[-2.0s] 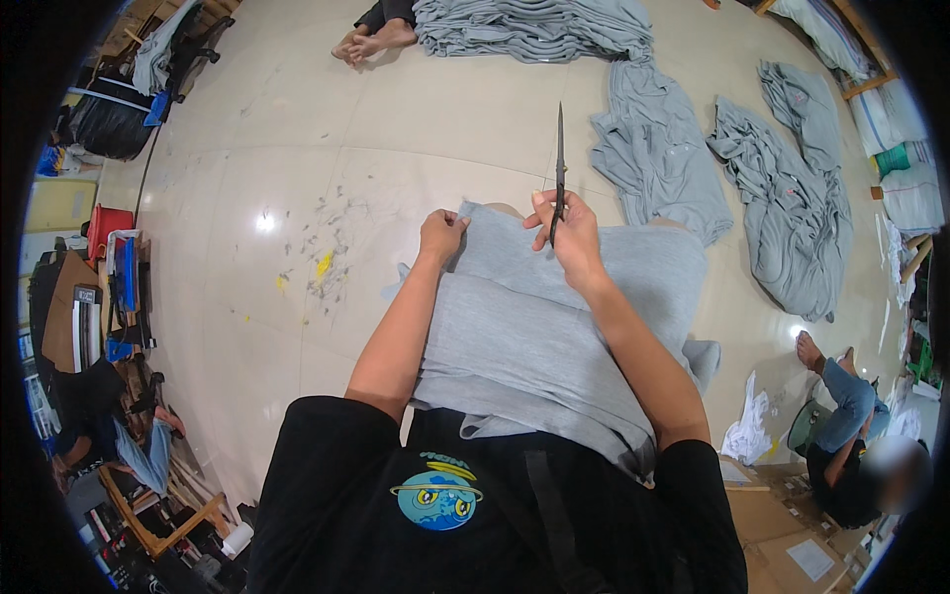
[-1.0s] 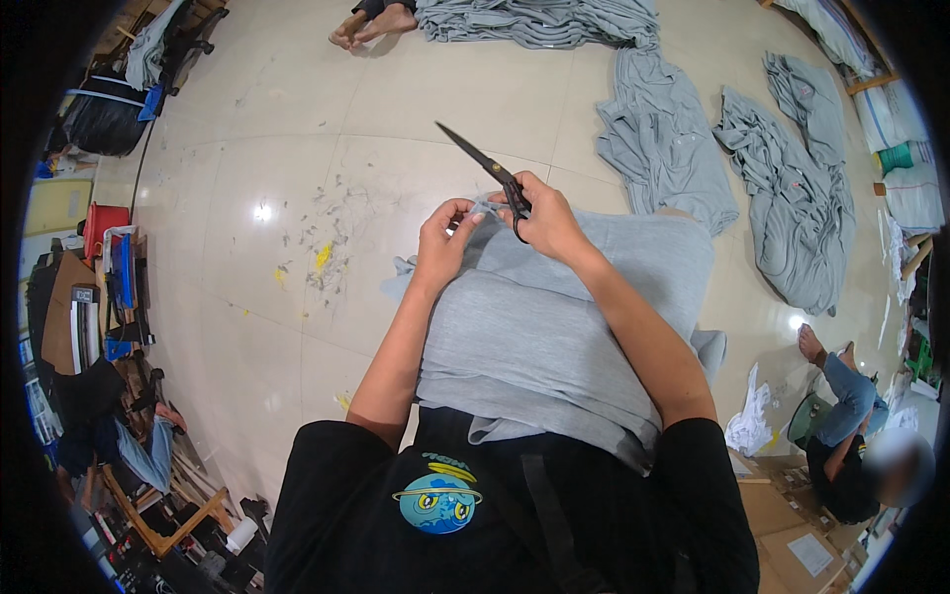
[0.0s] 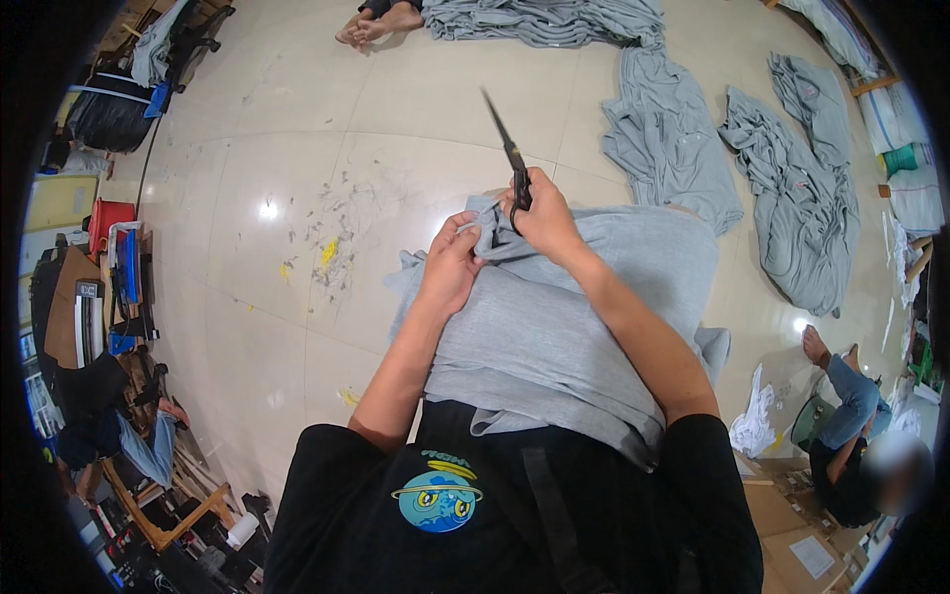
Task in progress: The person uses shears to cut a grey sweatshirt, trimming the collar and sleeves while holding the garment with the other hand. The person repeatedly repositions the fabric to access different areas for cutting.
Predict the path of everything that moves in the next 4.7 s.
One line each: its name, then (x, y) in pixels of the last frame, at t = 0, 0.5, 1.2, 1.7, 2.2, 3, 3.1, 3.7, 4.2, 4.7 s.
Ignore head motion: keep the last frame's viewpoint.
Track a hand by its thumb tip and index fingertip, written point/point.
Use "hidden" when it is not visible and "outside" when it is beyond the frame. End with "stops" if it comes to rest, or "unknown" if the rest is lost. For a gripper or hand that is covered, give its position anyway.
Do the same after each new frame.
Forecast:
black tailor's shears: (514, 154) (518, 165) (527, 146) (495, 254) (492, 263) (483, 254) (483, 254) (529, 181) (540, 176) (544, 181)
grey sweatshirt: (597, 247) (597, 250) (573, 263) (578, 244) (575, 242) (578, 245) (579, 245) (599, 250) stops
left hand: (475, 227)/(476, 217) (486, 238)/(480, 217) (459, 217)/(459, 225) (439, 202)/(450, 215) (432, 202)/(440, 214) (442, 210)/(447, 219) (443, 210)/(448, 218) (461, 211)/(469, 222) (482, 218)/(484, 217) (494, 224)/(498, 231)
right hand: (502, 203)/(512, 188) (494, 207)/(502, 191) (504, 185)/(524, 180) (514, 255)/(498, 294) (514, 257)/(495, 302) (510, 246)/(483, 293) (510, 245)/(484, 292) (490, 245)/(525, 220) (516, 231)/(533, 216) (520, 227)/(537, 216)

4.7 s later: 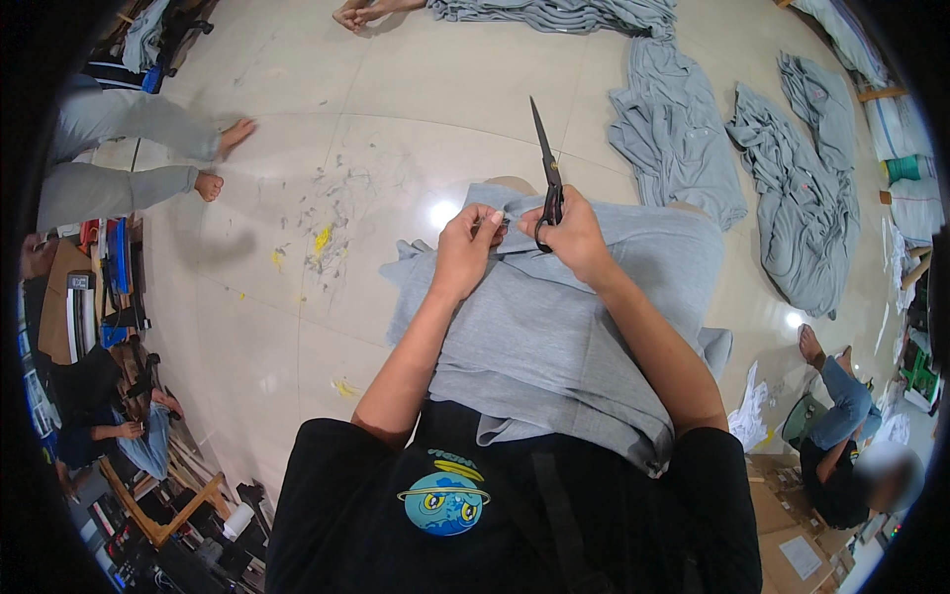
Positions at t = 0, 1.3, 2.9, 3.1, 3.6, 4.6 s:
black tailor's shears: (551, 172) (539, 257) (686, 205) (637, 189) (501, 169) (532, 153)
grey sweatshirt: (612, 248) (594, 243) (582, 250) (575, 253) (607, 247) (602, 248)
left hand: (497, 214)/(501, 222) (489, 198)/(495, 206) (469, 213)/(470, 200) (468, 222)/(472, 209) (463, 226)/(475, 206) (455, 219)/(464, 211)
right hand: (524, 218)/(541, 208) (559, 255)/(540, 294) (648, 219)/(659, 224) (600, 228)/(621, 215) (492, 219)/(513, 207) (505, 198)/(526, 193)

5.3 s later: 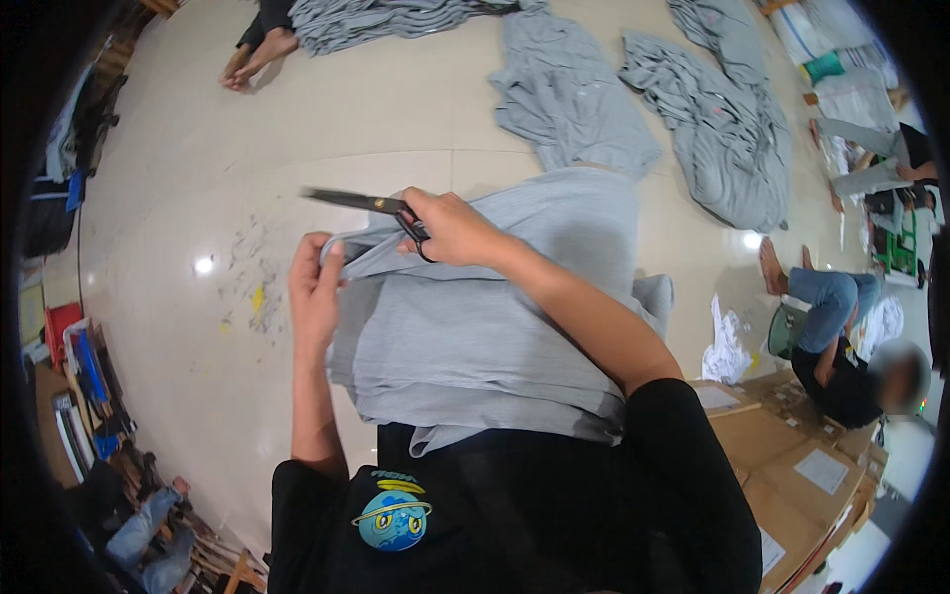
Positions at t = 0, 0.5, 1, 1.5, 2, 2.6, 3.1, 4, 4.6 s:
black tailor's shears: (382, 205) (641, 216) (737, 314) (678, 369) (717, 323) (442, 137) (404, 178) (425, 170) (427, 165)
grey sweatshirt: (527, 227) (509, 262) (540, 316) (489, 322) (489, 314) (458, 300) stops
grey sweatshirt: hidden (503, 235) (503, 235) (503, 235) (503, 235) (532, 226) stops
left hand: (339, 246)/(341, 252) (285, 326)/(289, 315) (297, 342)/(304, 326) (310, 351)/(313, 340) (511, 317)/(512, 282) (372, 216)/(363, 229) (397, 232)/(389, 221) (384, 220)/(386, 224) (285, 222)/(278, 224)
right hand: (398, 251)/(414, 217) (642, 265)/(658, 235) (673, 349)/(708, 332) (644, 397)/(663, 386) (690, 368)/(708, 350) (415, 172)/(421, 173) (410, 227)/(426, 207) (404, 222)/(420, 206) (407, 219)/(422, 204)

